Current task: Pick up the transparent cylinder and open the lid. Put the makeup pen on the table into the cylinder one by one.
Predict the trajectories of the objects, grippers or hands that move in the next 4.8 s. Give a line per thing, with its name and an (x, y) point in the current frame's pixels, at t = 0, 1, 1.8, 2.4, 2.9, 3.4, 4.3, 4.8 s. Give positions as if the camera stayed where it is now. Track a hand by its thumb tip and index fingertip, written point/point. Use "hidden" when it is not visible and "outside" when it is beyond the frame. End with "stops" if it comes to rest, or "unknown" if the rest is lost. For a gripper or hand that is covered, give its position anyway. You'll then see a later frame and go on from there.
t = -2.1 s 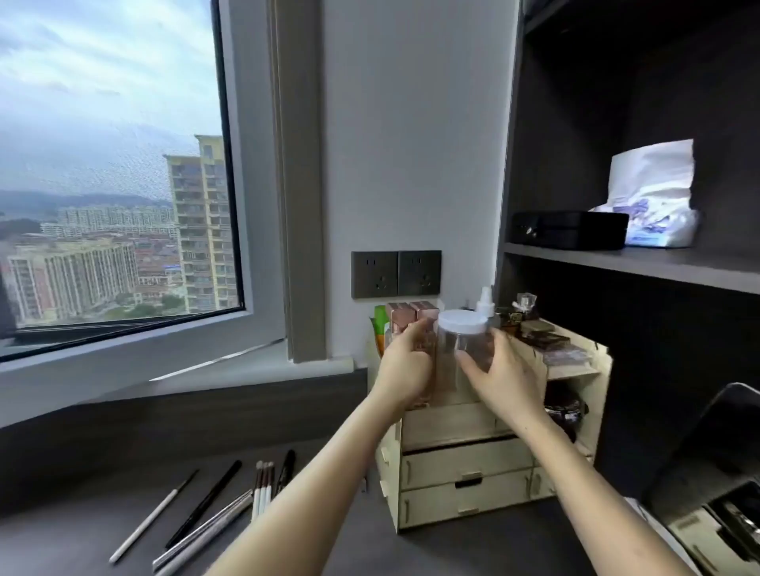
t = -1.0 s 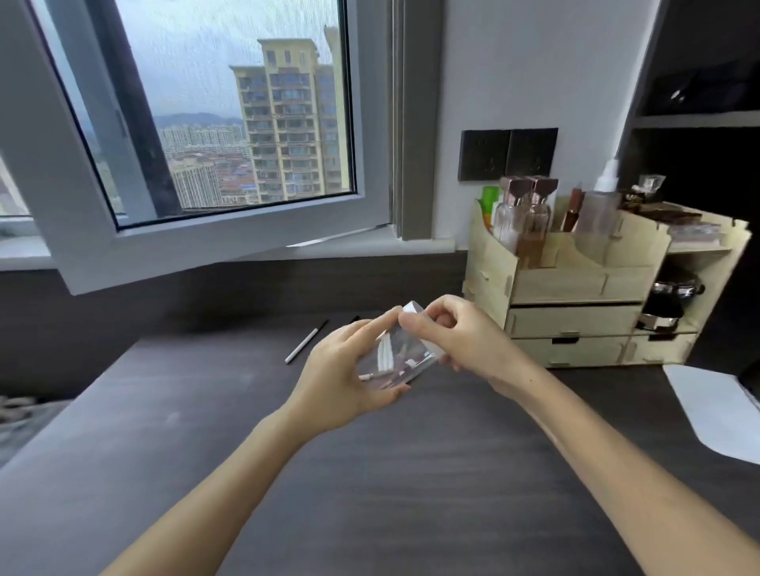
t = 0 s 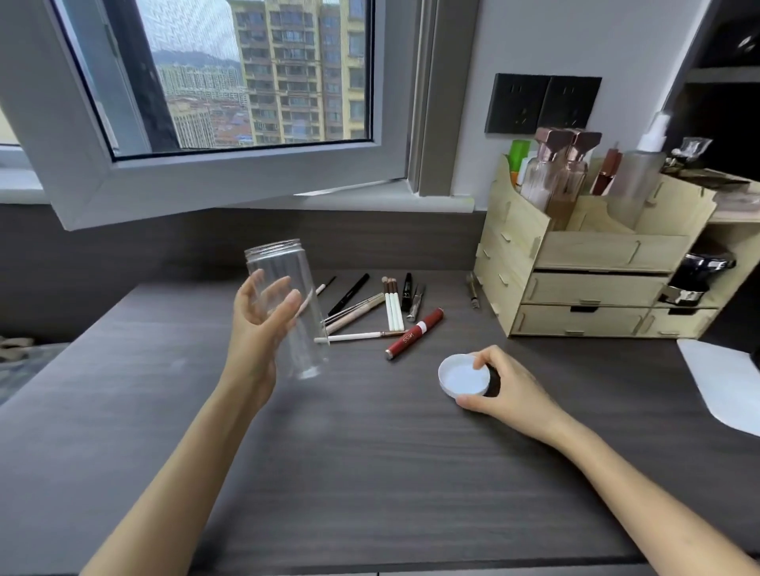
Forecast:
transparent cylindrical jar: (289, 311) (305, 308) (318, 322) (311, 312) (313, 320) (287, 301) (324, 323) (312, 315)
white round lid: (463, 376) (432, 360) stops
red makeup pen with white band: (414, 334) (413, 281) (322, 335) (315, 327) (309, 341) (304, 304) (322, 335) (320, 328)
gold makeup pen: (473, 290) hidden hidden (436, 257) (350, 305) (283, 324) (305, 348) hidden
white makeup brush with rose-gold ferrule: (360, 336) (360, 336) (360, 336) (360, 336) (358, 337) (356, 338) (346, 329) (311, 339)
left hand: (297, 297)/(267, 269) (316, 331)/(288, 276) (325, 346)/(306, 289) (317, 339)/(293, 284) (326, 340)/(299, 286) (307, 325)/(262, 272) (328, 344)/(307, 288) (323, 342)/(293, 282)
right hand: (456, 399)/(472, 372) (442, 289)/(435, 282) (450, 277)/(445, 283) (438, 262)/(437, 260) (339, 309)/(339, 312) (385, 317)/(383, 318) (400, 310)/(370, 305) (365, 270)/(361, 267)

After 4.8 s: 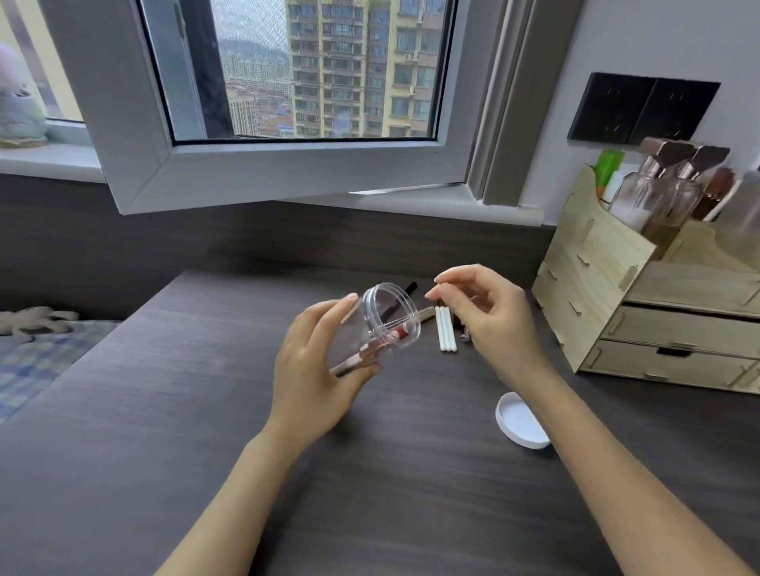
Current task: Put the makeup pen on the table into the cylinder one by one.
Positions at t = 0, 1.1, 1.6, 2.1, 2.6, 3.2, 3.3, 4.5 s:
transparent cylindrical jar: (369, 331) (335, 309) (379, 343) (329, 307) (344, 316) (373, 344) (372, 345) (367, 327)
red makeup pen with white band: (374, 346) (350, 314) (376, 359) (346, 309) (356, 321) (386, 355) (387, 355) (379, 331)
white makeup brush with rose-gold ferrule: (362, 355) (335, 333) (364, 370) (329, 332) (342, 338) hidden hidden hidden
pale pink makeup pen: (410, 321) (472, 277) (377, 352) (323, 329) (337, 336) (361, 367) (360, 367) (355, 350)
short clear and silver makeup tube: (473, 319) (473, 319) (473, 319) (470, 324) (497, 297) (400, 327) (390, 337) (367, 344)
thick black makeup pen: (465, 303) (465, 303) (465, 303) (465, 303) (465, 303) (465, 303) (465, 303) (486, 251)
left hand: (378, 362)/(353, 293) (352, 339)/(313, 277) (389, 368)/(366, 302) (348, 337)/(308, 276) (354, 347)/(323, 283) (392, 368)/(362, 300) (393, 370)/(362, 301) (379, 359)/(347, 292)
right hand: (435, 288)/(431, 284) (494, 281)/(488, 279) (401, 337)/(393, 326) (473, 305)/(491, 303) (491, 303)/(490, 305) (374, 330)/(372, 320) (376, 334)/(378, 310) (474, 255)/(491, 226)

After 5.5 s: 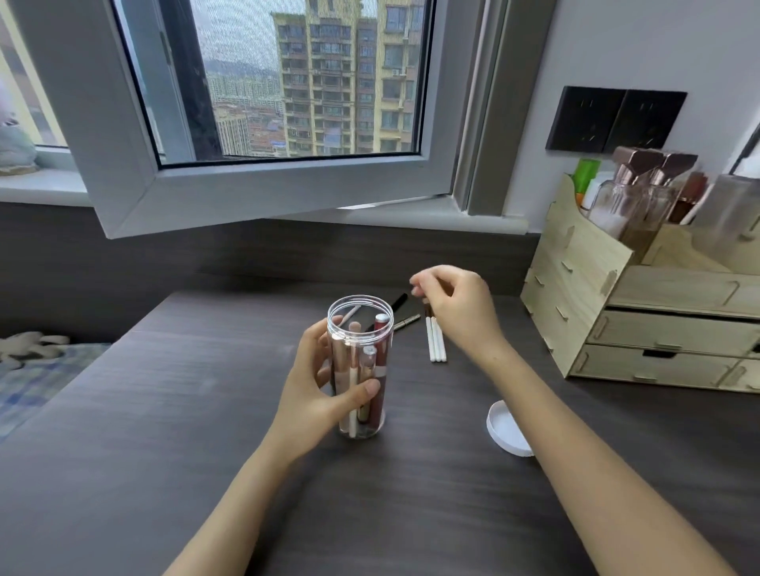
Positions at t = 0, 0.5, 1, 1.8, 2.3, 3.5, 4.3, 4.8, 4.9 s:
transparent cylindrical jar: (360, 371) (357, 368) (358, 368) (345, 364) (343, 361) (345, 365) (315, 349) (339, 356) (355, 363)
red makeup pen with white band: (379, 373) (363, 364) (361, 363) (352, 358) (349, 354) (352, 356) (320, 342) (344, 347) (360, 355)
gold makeup pen: (365, 398) (365, 392) (366, 391) (355, 388) (353, 384) (354, 388) (326, 371) (350, 380) (364, 386)
white makeup brush with rose-gold ferrule: (354, 386) (349, 376) (349, 377) (336, 373) (333, 367) hidden hidden hidden hidden
pale pink makeup pen: (341, 378) (336, 375) (338, 376) (325, 371) (322, 368) hidden hidden hidden hidden
short clear and silver makeup tube: (367, 374) (371, 371) (372, 370) (361, 364) (359, 360) (361, 365) (330, 346) (355, 355) (370, 364)
slim silver makeup pen: (405, 323) (416, 284) (429, 234) (348, 365) (347, 355) (347, 364) (315, 348) (338, 358) (354, 365)
slim black makeup pen: (394, 306) (394, 306) (394, 306) (394, 306) hidden (323, 380) (294, 362) (315, 371) (330, 376)
thin white fine-tipped makeup brush: (350, 315) hidden hidden hidden hidden hidden (384, 323) (396, 271) (403, 284)
left hand: (380, 389)/(353, 319) (360, 378)/(356, 323) (362, 378)/(355, 326) (347, 375)/(343, 323) (345, 370)/(340, 321) (351, 374)/(342, 322) (322, 355)/(310, 312) (345, 363)/(335, 320) (360, 372)/(350, 326)
right hand: (421, 275)/(405, 283) (413, 335)/(413, 332) (481, 237)/(472, 240) (414, 276)/(393, 274) (387, 308)/(383, 307) (343, 262)/(336, 272) (360, 313)/(356, 311) (407, 271)/(404, 279) (421, 285)/(429, 290)

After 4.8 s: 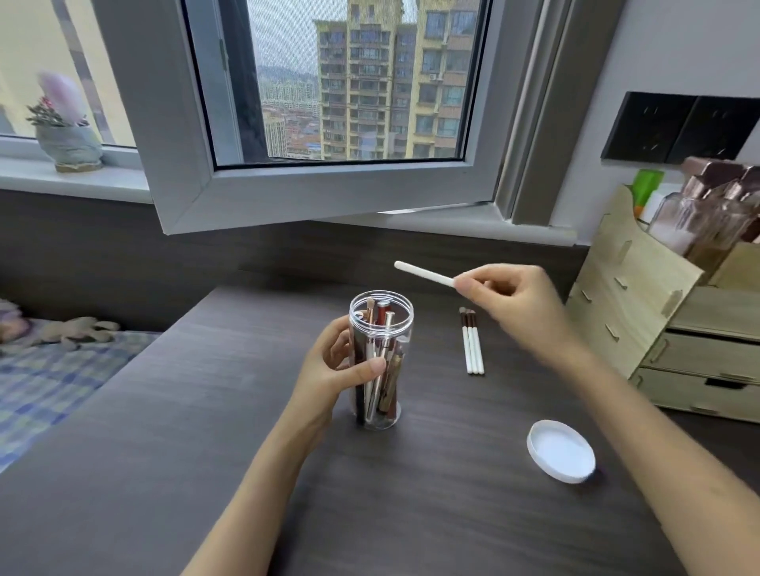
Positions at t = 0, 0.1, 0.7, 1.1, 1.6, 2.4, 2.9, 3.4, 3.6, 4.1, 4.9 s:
transparent cylindrical jar: (379, 362) (395, 370) (402, 374) stops
red makeup pen with white band: (384, 353) (400, 362) (408, 365) (408, 363) (408, 364) (409, 365) (409, 364) (409, 363) (409, 364) (410, 389) (407, 364)
gold makeup pen: (388, 387) (403, 394) (410, 399) stops
short clear and silver makeup tube: (398, 362) (413, 373) (420, 377) stops
slim silver makeup pen: (380, 365) (396, 373) (402, 378) (398, 387) hidden hidden hidden hidden hidden hidden hidden
slim black makeup pen: (360, 376) (374, 382) stops
thin white fine-tipped makeup brush: (445, 280) (454, 294) (434, 295) (422, 348) hidden hidden hidden hidden hidden hidden hidden
white makeup brush with rose-gold ferrule: (477, 343) (477, 343) (477, 343) (477, 343) (481, 347) (445, 302) (430, 374) stops
white makeup brush with rose-gold ferrule: (473, 343) (473, 343) (473, 343) (473, 343) (473, 343) (473, 343) (473, 343) (494, 332) (541, 233) (427, 379) (401, 390)
left hand: (386, 370)/(375, 325) (401, 380)/(390, 332) (407, 382)/(400, 333) stops
right hand: (454, 280)/(449, 287) (469, 295)/(476, 301) (395, 255)/(430, 272) (469, 249)/(466, 279) (476, 329)/(477, 331) (430, 288)/(440, 300) (475, 308)/(476, 320) (491, 319)/(494, 321) (533, 226)/(536, 214) (397, 304)/(407, 335) (457, 328)/(470, 334)

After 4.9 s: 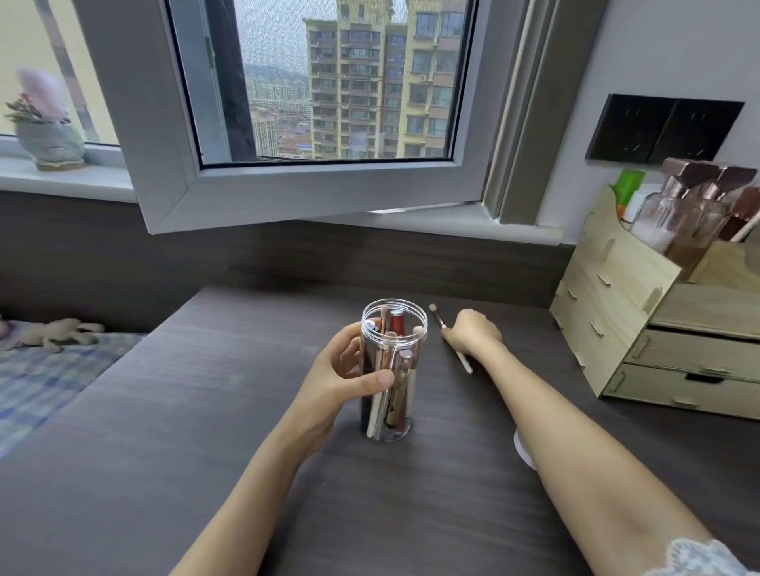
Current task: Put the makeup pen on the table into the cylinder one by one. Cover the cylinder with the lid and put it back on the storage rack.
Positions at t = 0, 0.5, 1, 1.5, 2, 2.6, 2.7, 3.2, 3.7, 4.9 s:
transparent cylindrical jar: (391, 373) (391, 373) (388, 377) (391, 375) (404, 383) (403, 391) (404, 390) (403, 390) (403, 390) outside
white round lid: (522, 449) (522, 449) (522, 449) (522, 449) (507, 362) (411, 336) (409, 336) (400, 344) (410, 335) outside
red makeup pen with white band: (395, 362) (396, 365) (397, 367) (398, 369) (410, 374) hidden hidden hidden hidden hidden
gold makeup pen: (395, 401) (396, 402) (396, 405) (398, 404) (413, 412) (412, 417) (411, 418) (410, 418) (408, 419) hidden
short clear and silver makeup tube: (404, 379) (403, 379) (404, 383) (405, 379) (420, 387) hidden hidden hidden hidden hidden
slim black makeup pen: (367, 385) (366, 386) (365, 385) (368, 385) (381, 393) hidden hidden hidden hidden hidden
white makeup brush with rose-gold ferrule: (451, 338) (421, 271) (381, 392) hidden hidden hidden hidden hidden hidden hidden
left hand: (395, 382)/(388, 330) (395, 382)/(387, 330) (396, 378)/(389, 331) (396, 383)/(389, 330) (411, 391)/(401, 336) (411, 391)/(401, 342) (411, 391)/(401, 342) (413, 390)/(401, 344) (413, 387)/(406, 340) (720, 202)/outside
right hand: (446, 326)/(459, 332) (409, 269)/(406, 284) (368, 304)/(350, 296) (474, 331)/(467, 318) (483, 350)/(493, 326) (418, 355)/(441, 328) (406, 358)/(435, 331) (412, 305)/(419, 245) (388, 347)/(402, 292) (750, 239)/outside

